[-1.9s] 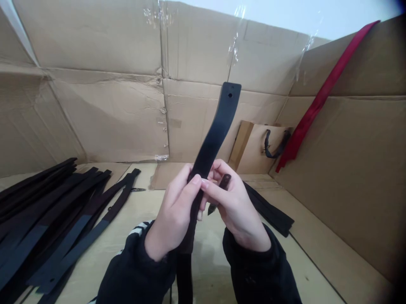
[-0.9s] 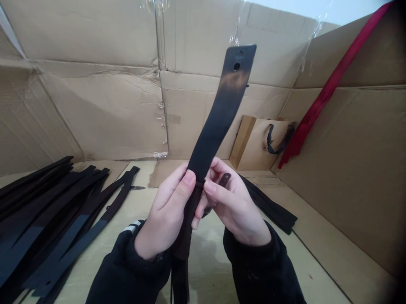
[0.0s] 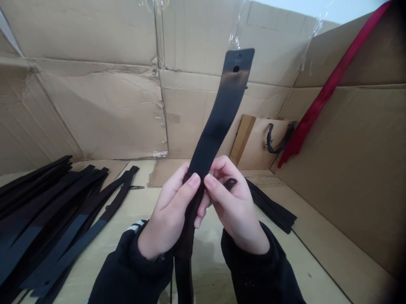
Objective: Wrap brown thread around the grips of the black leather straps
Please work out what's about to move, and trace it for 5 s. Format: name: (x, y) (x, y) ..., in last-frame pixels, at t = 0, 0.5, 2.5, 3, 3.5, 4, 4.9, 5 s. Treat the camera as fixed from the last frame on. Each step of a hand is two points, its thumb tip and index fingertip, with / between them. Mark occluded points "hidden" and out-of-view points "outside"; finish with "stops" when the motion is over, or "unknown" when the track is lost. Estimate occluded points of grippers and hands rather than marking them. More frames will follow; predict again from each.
black strap with brown wrapped grip: (195, 199) (192, 198) (208, 190) (205, 191) (205, 192) (204, 192) (204, 201) (202, 201)
slim metal scalpel: (227, 186) (226, 187) (281, 195) (261, 168) (266, 169) (270, 172) (247, 182) (244, 183)
left hand: (198, 173)/(210, 178) (194, 170)/(207, 175) (214, 187)/(208, 207) (211, 185)/(211, 197) (212, 184)/(208, 200) (211, 184)/(209, 199) (207, 179)/(210, 194) (204, 177)/(213, 191)
right hand: (203, 176)/(205, 177) (203, 179)/(203, 173) (263, 174)/(279, 184) (252, 162)/(290, 141) (259, 161)/(297, 137) (258, 166)/(301, 143) unknown

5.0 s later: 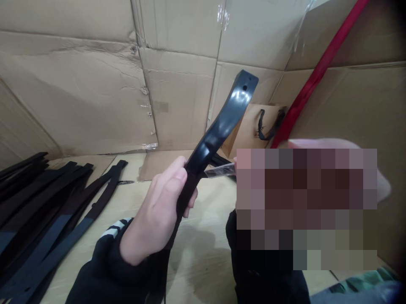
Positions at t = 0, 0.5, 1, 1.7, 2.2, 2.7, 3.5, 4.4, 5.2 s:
black strap with brown wrapped grip: (186, 193) (179, 194) (171, 201) (171, 198) (165, 197) (161, 199) stops
slim metal scalpel: (227, 170) (242, 153) (204, 136) (215, 131) (188, 139) (175, 138) (184, 126) (212, 123) (199, 123)
left hand: (187, 166)/(198, 182) (181, 162)/(195, 171) (179, 167)/(189, 177) (180, 162)/(186, 177) (168, 157)/(180, 178) (164, 156)/(178, 178) (165, 156)/(181, 175) (159, 155)/(186, 177) (158, 156)/(182, 177)

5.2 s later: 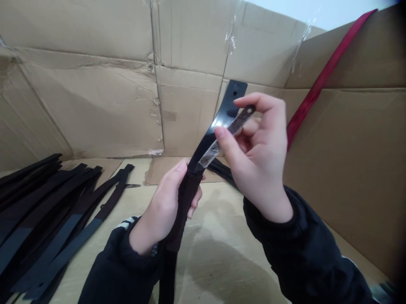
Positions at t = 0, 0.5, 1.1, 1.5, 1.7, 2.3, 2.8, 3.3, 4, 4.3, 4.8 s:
black strap with brown wrapped grip: (186, 197) (185, 197) (182, 199) (180, 198) (180, 198) (178, 197) (177, 198) (174, 199) (172, 196) (171, 195) (173, 200)
slim metal scalpel: (225, 138) (217, 142) (214, 135) (214, 137) (208, 139) (209, 139) (204, 139) (206, 136) (257, 157) (232, 190) hidden
left hand: (185, 161)/(202, 181) (185, 162)/(201, 181) (182, 159)/(199, 178) (181, 160)/(196, 180) (182, 160)/(197, 180) (180, 157)/(195, 176) (177, 158)/(194, 177) (177, 158)/(193, 175) (177, 151)/(194, 181) (170, 149)/(192, 178) (180, 156)/(190, 175)
right hand: (217, 129)/(230, 105) (211, 135)/(222, 108) (203, 127)/(222, 100) (200, 133)/(213, 104) (193, 137)/(203, 106) (197, 131)/(210, 102) (192, 132)/(206, 101) (198, 124)/(215, 96) (262, 140)/(263, 128) (216, 177)/(211, 175) (155, 255)/(158, 224)

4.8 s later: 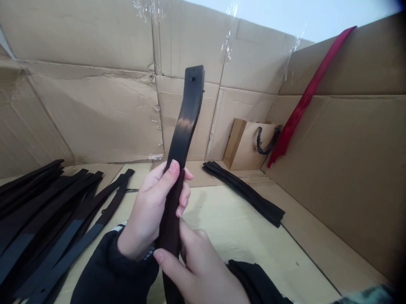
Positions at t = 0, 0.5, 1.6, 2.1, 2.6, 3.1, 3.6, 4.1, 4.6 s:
black strap with brown wrapped grip: (173, 201) (182, 206) hidden (80, 206) stops
slim metal scalpel: hidden hidden outside (346, 299) (247, 243) (253, 247) stops
left hand: (179, 161)/(188, 178) (190, 168)/(201, 181) unknown
right hand: (156, 253)/(159, 225) (166, 258)/(167, 225) (341, 293)/(332, 278) outside/(333, 281) (254, 249)/(245, 240) outside/(297, 297) outside outside outside

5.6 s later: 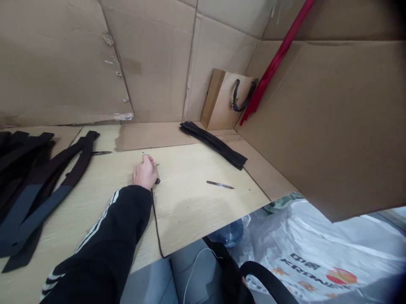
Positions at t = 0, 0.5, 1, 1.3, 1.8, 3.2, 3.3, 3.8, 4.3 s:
brown thread: (156, 221) (163, 213) (164, 207) (162, 209) (160, 208) (167, 212) (165, 210) (162, 208) (156, 206)
plain glossy black strap: hidden hidden hidden hidden (213, 141) (183, 146) (175, 144) (137, 134) (123, 121)
left hand: (155, 167)/(153, 160) (156, 158)/(148, 157) (153, 154)/(141, 153) (151, 151)/(139, 150) (156, 152)/(144, 153) (173, 159)/(165, 155) (166, 157)/(161, 153) (148, 152)/(167, 157) (141, 144)/(154, 146)

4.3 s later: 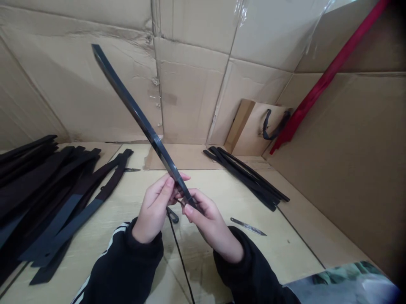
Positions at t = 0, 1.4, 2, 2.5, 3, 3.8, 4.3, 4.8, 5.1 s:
brown thread: (178, 249) (191, 244) (189, 244) (189, 246) (189, 247) (191, 247) (193, 247) stops
plain glossy black strap: (162, 154) (197, 158) (198, 162) (200, 163) (198, 160) (198, 161) (200, 167) (175, 168) (185, 163)
left hand: (175, 179)/(184, 179) (200, 197)/(192, 193) (193, 191)/(193, 193) (193, 192)/(188, 196) (199, 195)/(197, 196) (200, 198)/(199, 202) (202, 202)/(198, 208) unknown
right hand: (182, 206)/(176, 199) (208, 188)/(193, 188) (207, 191)/(195, 181) (194, 201)/(198, 185) (205, 194)/(200, 190) (206, 192)/(203, 195) (210, 194)/(207, 199) (208, 212)/(199, 207) (210, 201)/(200, 202)

